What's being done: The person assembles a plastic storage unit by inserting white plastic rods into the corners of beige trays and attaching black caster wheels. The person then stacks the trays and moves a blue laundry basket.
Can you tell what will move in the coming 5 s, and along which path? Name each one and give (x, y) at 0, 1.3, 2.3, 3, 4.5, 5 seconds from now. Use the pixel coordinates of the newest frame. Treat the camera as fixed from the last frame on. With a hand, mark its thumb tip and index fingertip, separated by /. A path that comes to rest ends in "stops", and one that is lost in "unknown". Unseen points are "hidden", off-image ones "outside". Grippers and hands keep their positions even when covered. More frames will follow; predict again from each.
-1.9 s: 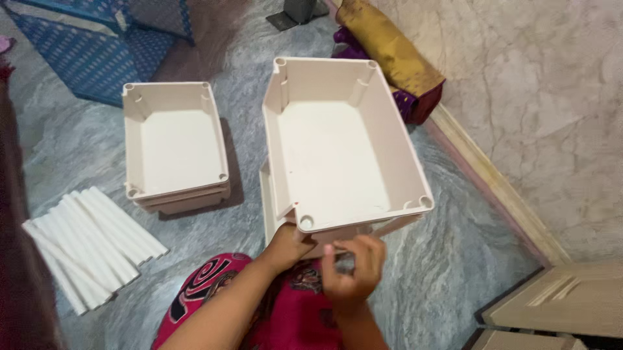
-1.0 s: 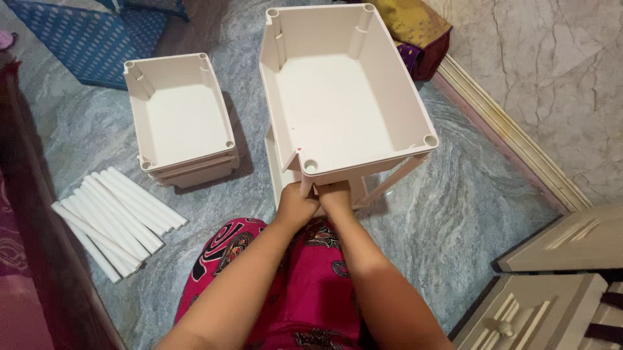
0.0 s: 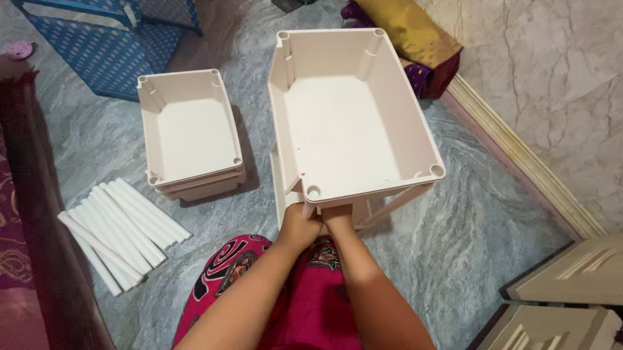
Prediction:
beige plastic tray: (352, 119) (330, 165) (336, 168) (329, 175) (311, 174) (318, 176)
wheeled beige tray with rods: (333, 206) (186, 259) (195, 243) (190, 245) (179, 244) (171, 244)
white plastic rod: hidden (215, 148) (233, 137) (229, 142) (224, 138) (222, 138)
left hand: (320, 217)/(321, 210) (340, 180)/(323, 172) (377, 210)/(354, 215) (368, 215)/(348, 223) (359, 226)/(344, 235) (359, 226)/(344, 238)
right hand: (319, 188)/(322, 185) (373, 192)/(378, 210) (321, 224)/(320, 203) (310, 241)/(304, 225) (337, 170)/(357, 186) (398, 169)/(390, 180)

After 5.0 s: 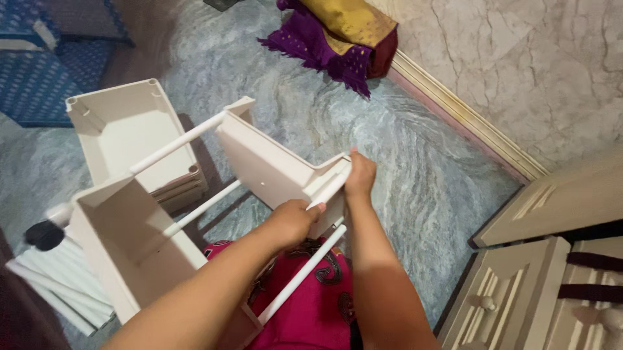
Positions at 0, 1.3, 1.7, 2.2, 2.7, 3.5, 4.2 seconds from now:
beige plastic tray: (280, 167) (289, 157) (298, 153) (300, 125) (326, 75) (343, 147) (340, 145)
wheeled beige tray with rods: (141, 258) (148, 254) (150, 250) (150, 262) (176, 193) (178, 199) (181, 195)
white plastic rod: (177, 144) (180, 140) (182, 135) (165, 62) (216, 98) (278, 155) (286, 162)
left hand: (325, 206)/(314, 220) (318, 201)/(305, 220) (321, 194)/(304, 204) (209, 63)/(193, 53) (281, 68)/(271, 49) (323, 134)/(323, 127) (348, 140)/(332, 143)
right hand: (355, 148)/(350, 161) (355, 132)/(351, 143) (363, 126)/(359, 133) (404, 131)/(395, 135) (394, 129)/(382, 137) (371, 90)/(368, 99) (375, 101)/(372, 111)

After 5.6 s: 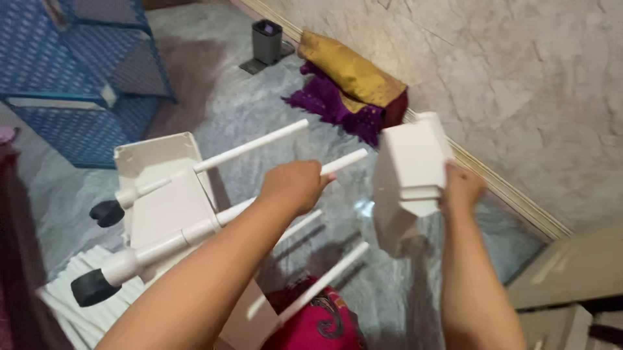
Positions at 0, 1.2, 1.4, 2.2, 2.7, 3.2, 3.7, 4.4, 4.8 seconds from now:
beige plastic tray: (411, 183) (363, 81) (352, 103) (320, 118) (255, 82) (114, 104) (139, 163) (166, 170) (165, 171)
wheeled beige tray with rods: (185, 243) (315, 206) (322, 215) (308, 228) (324, 224) stops
white plastic rod: (292, 187) (294, 149) (288, 166) (268, 217) (271, 221) (274, 225) stops
left hand: (332, 178)/(312, 181) (280, 154)/(293, 169) (276, 172)/(289, 185) (260, 212)/(272, 226) (283, 210)/(227, 173) (166, 170)/(172, 157) (71, 181)/(86, 189) (121, 205)/(118, 202) (120, 201)/(120, 197)
right hand: (447, 163)/(448, 183) (378, 118)/(390, 134) (356, 140)/(368, 149) (316, 181)/(335, 191) (258, 147)/(279, 165) (142, 131)/(157, 144) (214, 171)/(238, 150) (227, 192)/(234, 195) (226, 196)/(233, 196)

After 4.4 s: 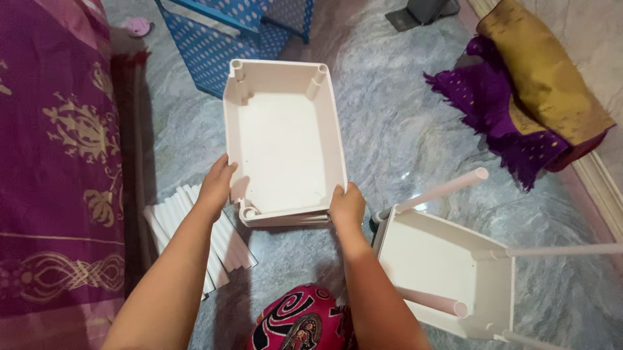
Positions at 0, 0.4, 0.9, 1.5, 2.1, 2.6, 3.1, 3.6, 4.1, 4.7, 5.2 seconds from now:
beige plastic tray: (284, 138) (284, 140) (288, 149) (276, 153) stops
wheeled beige tray with rods: (446, 272) (446, 272) (446, 272) (446, 272) (438, 276) (442, 297) (431, 304) (428, 310) (421, 326) (429, 319) (428, 329)
white plastic rod: (426, 299) (426, 299) (426, 299) (426, 299) (396, 280) (463, 294) (441, 271) (428, 255) (427, 275) (415, 268) (408, 277)
left hand: (234, 165)/(228, 156) (235, 164)/(233, 153) (251, 178)/(243, 173) (273, 205)/(271, 193) (363, 285)/(365, 265) (388, 315)/(381, 269) (395, 315)/(394, 281) (378, 325)/(380, 286) (369, 326)/(370, 301) (379, 337)/(389, 301) (375, 330)/(377, 299)
right hand: (339, 185)/(343, 189) (337, 191)/(343, 191) (336, 195)/(341, 188) (335, 198)/(341, 184) (398, 284)/(428, 255) (435, 231)/(431, 252) (410, 222)/(403, 236) (386, 231)/(385, 251) (381, 249)/(385, 266) (377, 250)/(370, 267) (378, 261)/(373, 267)

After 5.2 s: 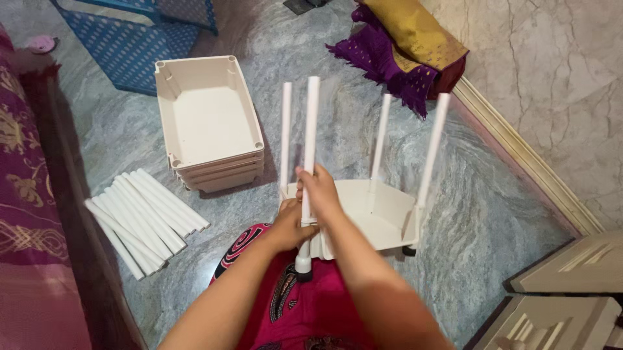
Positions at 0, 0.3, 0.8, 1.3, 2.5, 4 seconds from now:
wheeled beige tray with rods: (355, 216) (354, 215) (353, 213) (354, 211) (349, 210) (348, 197)
white plastic rod: (310, 149) (313, 148) (306, 152) (304, 152) (302, 151) (288, 162)
left hand: (317, 231)/(315, 208) (315, 235)/(316, 202) (312, 233)/(315, 210) (312, 236)/(313, 222) (312, 236)/(308, 215) (299, 206)/(305, 199)
right hand: (302, 168)/(300, 176) (312, 163)/(303, 176) (306, 170)/(304, 174) (309, 169)/(296, 174) (295, 177)/(303, 176) (291, 183)/(289, 183)

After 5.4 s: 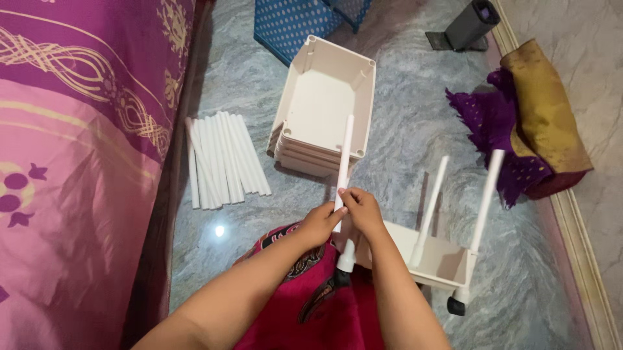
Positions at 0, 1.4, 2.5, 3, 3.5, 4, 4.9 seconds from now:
wheeled beige tray with rods: (409, 255) (409, 255) (409, 247) (422, 260) (392, 253) (410, 284) (414, 281)
white plastic rod: (344, 173) (227, 142) (225, 157) stops
left hand: (345, 210)/(342, 213) (241, 197)/(234, 197) (293, 203)/(293, 199) (339, 197)/(332, 185) (379, 198)/(373, 190) (386, 261)/(384, 243) (384, 288)/(390, 269)
right hand: (340, 191)/(342, 202) (242, 195)/(238, 193) (341, 202)/(356, 190) (384, 215)/(392, 214) (422, 268)/(430, 276) (409, 207)/(414, 206) (409, 220)/(404, 224)

